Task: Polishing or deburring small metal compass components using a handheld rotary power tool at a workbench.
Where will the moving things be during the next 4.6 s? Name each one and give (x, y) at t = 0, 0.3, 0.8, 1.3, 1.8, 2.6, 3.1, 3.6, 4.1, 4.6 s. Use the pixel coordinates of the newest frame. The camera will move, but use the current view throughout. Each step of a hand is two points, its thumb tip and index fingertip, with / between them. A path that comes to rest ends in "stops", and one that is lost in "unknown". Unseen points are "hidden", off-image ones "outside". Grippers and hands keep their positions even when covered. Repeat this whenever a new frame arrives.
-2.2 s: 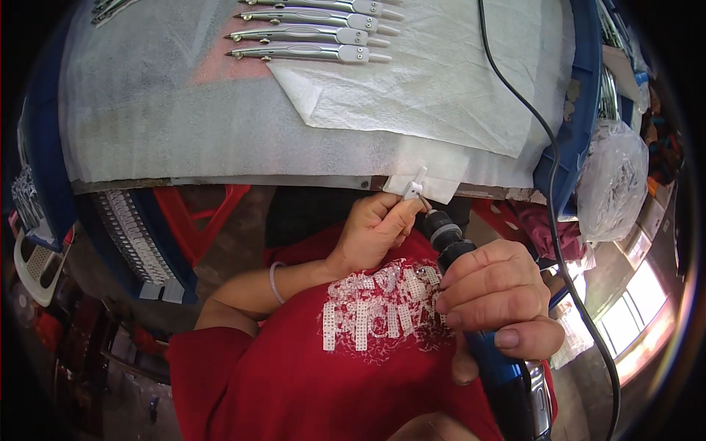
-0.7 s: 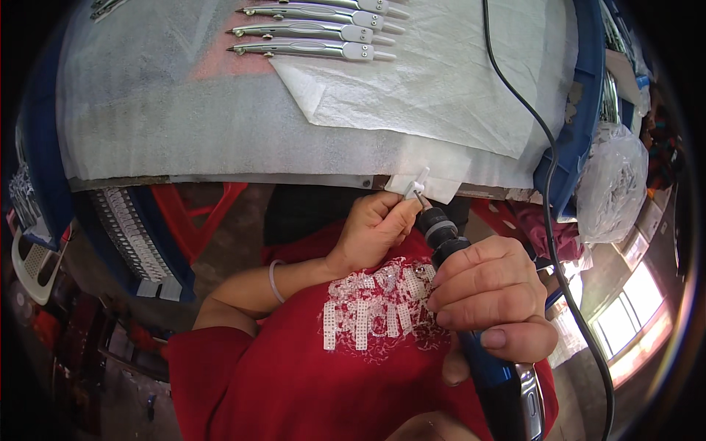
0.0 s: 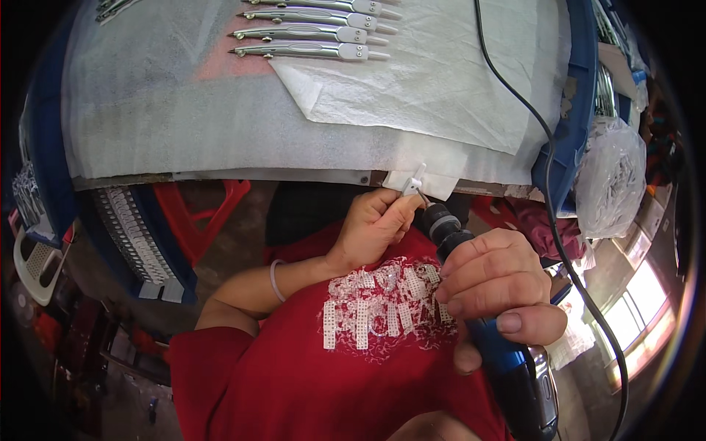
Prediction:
blue and black corded rotary tool: (493, 334) (491, 330) (510, 340) (530, 212) (557, 262) (542, 227) (540, 227) (534, 221) (527, 214) (514, 216)
metal compass with white head: (405, 195) (404, 195) (406, 194) (406, 242) hidden hidden hidden hidden hidden hidden
left hand: (414, 198)/(424, 210) (414, 198)/(423, 211) (413, 198)/(421, 211) (419, 229)/(435, 243) unknown
right hand: (448, 364)/(505, 323) (446, 363)/(494, 315) (461, 365)/(524, 312) (473, 232)/(485, 184) (503, 273)/(533, 218) (475, 240)/(510, 176) (472, 240)/(508, 177) unknown

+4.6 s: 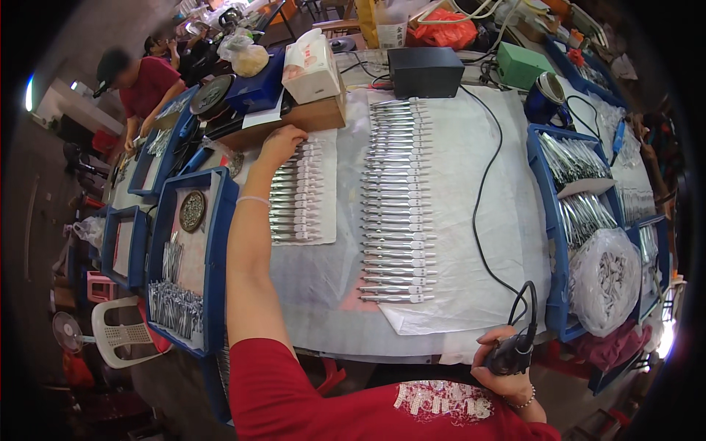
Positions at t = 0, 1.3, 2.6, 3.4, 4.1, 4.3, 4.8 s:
blue and black corded rotary tool: (509, 356) (537, 351) (534, 397) (508, 359) (514, 359) (491, 344) (519, 391)
metal compass with white head: (395, 103) (394, 103) (449, 383) (452, 371) (453, 369) stops
left hand: (301, 138)/(304, 137) (403, 108)/(402, 103) (452, 377)/(463, 385) (446, 357)/(464, 370) (449, 354)/(464, 370) (450, 357)/(463, 373) (462, 366)/(473, 370)
right hand: (472, 375)/(485, 342) (502, 370)/(514, 334) (491, 409)/(509, 377) (482, 371)/(491, 350) (481, 372)/(490, 348) (465, 366)/(471, 341) (507, 421)/(536, 369)

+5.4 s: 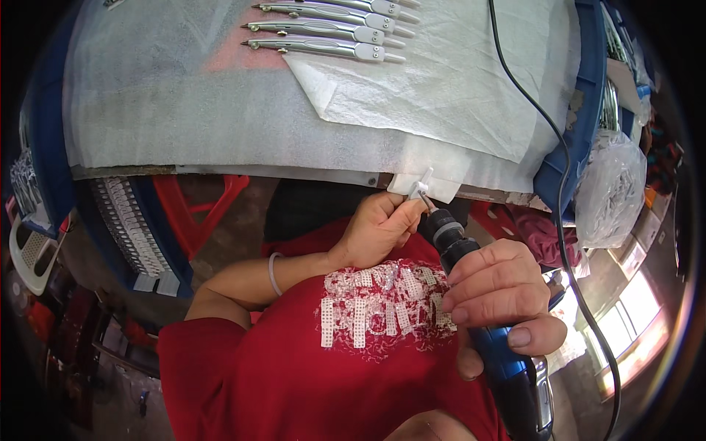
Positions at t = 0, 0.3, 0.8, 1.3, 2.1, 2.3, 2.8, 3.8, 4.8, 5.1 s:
blue and black corded rotary tool: (495, 342) (492, 342) (488, 335) (492, 341) (496, 335) (493, 336) (496, 341) (504, 335) (550, 357) (560, 355)
metal compass with white head: (410, 200) (410, 199) (410, 202) (411, 200) (410, 201) (409, 202) (410, 201) (410, 199) (410, 191) (401, 230)
left hand: (419, 202)/(431, 211) (418, 202)/(430, 212) (418, 208)/(429, 216) (418, 203)/(421, 224) (418, 205)/(428, 217) (419, 207)/(427, 218) (419, 203)/(426, 218) (419, 201)/(422, 222) (419, 195)/(428, 208) (410, 236)/(428, 228)
right hand: (447, 370)/(513, 336) (441, 369)/(500, 334) (437, 365)/(491, 321) (435, 367)/(493, 327) (442, 361)/(497, 317) (443, 361)/(493, 316) (437, 375)/(494, 328) (454, 374)/(519, 324) (507, 381)/(577, 322) (525, 368)/(572, 308)

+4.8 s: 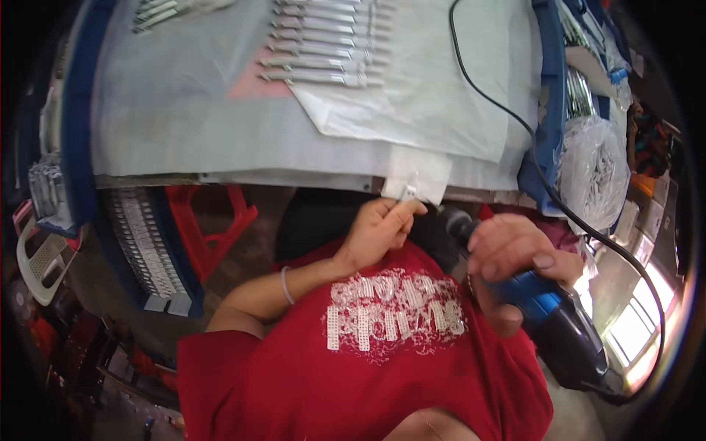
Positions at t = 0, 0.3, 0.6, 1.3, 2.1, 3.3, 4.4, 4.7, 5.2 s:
blue and black corded rotary tool: (533, 300) (552, 312) (551, 313) (545, 286) (539, 298) (521, 334) (521, 301) (508, 290) (482, 235)
metal compass with white head: (404, 202) (398, 235) (337, 218) outside hidden hidden hidden hidden hidden
metal compass with white head: (321, 78) (321, 78) (321, 78) (321, 78) (321, 78) (334, 92) (399, 233) (400, 219) (401, 216)
left hand: (411, 204)/(421, 216) (406, 239)/(423, 234) (335, 224)/(355, 192) outside outside (331, 96)/(332, 85) (405, 222)/(416, 238) (397, 200)/(414, 221) (398, 197)/(418, 217)
right hand: (499, 332)/(549, 261) (518, 327)/(553, 267) (517, 318)/(547, 257) (499, 278)/(537, 242) (485, 285)/(532, 245) (469, 328)/(513, 293) (474, 303)/(504, 258) (456, 286)/(485, 245) (436, 236)/(456, 207)

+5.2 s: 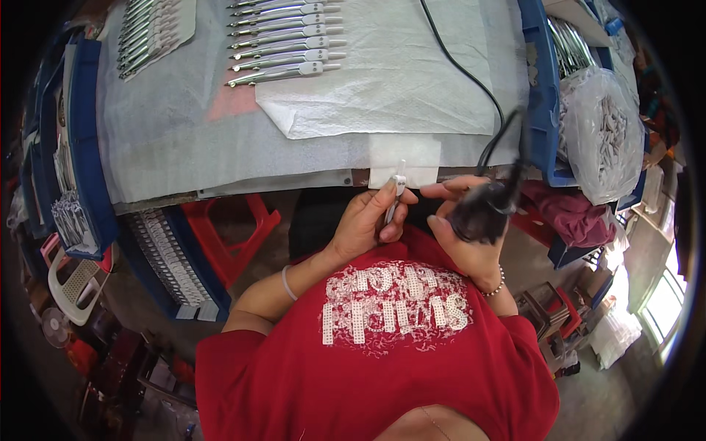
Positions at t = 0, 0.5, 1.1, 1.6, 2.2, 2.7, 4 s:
blue and black corded rotary tool: (481, 214) (466, 194) (513, 209) (468, 287) (450, 293) (436, 281) (449, 283)
left hand: (387, 183)/(413, 201) (385, 179)/(411, 199) (396, 188)/(415, 203) (406, 195)/(421, 204) stops
right hand: (429, 220)/(447, 186) (423, 206)/(438, 177) (436, 211)/(457, 159) (431, 332)/(483, 275) (402, 323)/(447, 272) (387, 313)/(427, 260) (401, 317)/(442, 261)

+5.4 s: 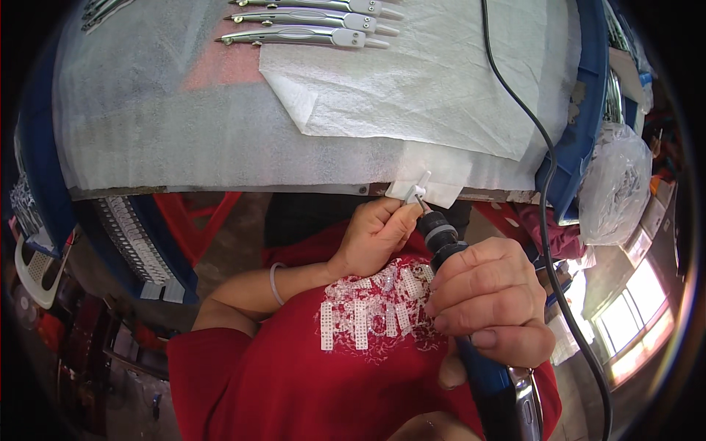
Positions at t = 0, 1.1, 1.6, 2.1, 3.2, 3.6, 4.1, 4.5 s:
blue and black corded rotary tool: (483, 353) (489, 352) (532, 379) (551, 369) (573, 305) (563, 312) (541, 350) (532, 361)
metal compass with white head: (408, 202) (408, 202) (412, 197) (338, 252) hidden hidden hidden hidden
left hand: (414, 207)/(424, 221) (415, 206)/(424, 220) (416, 199)/(429, 212) (333, 260)/(365, 228) unknown
right hand: (432, 378)/(483, 337) (441, 379)/(488, 339) (485, 395)/(558, 353) (512, 367)/(576, 339) (526, 297)/(576, 256) (518, 301)/(567, 257) (492, 338)/(557, 316) (483, 346)/(544, 333)

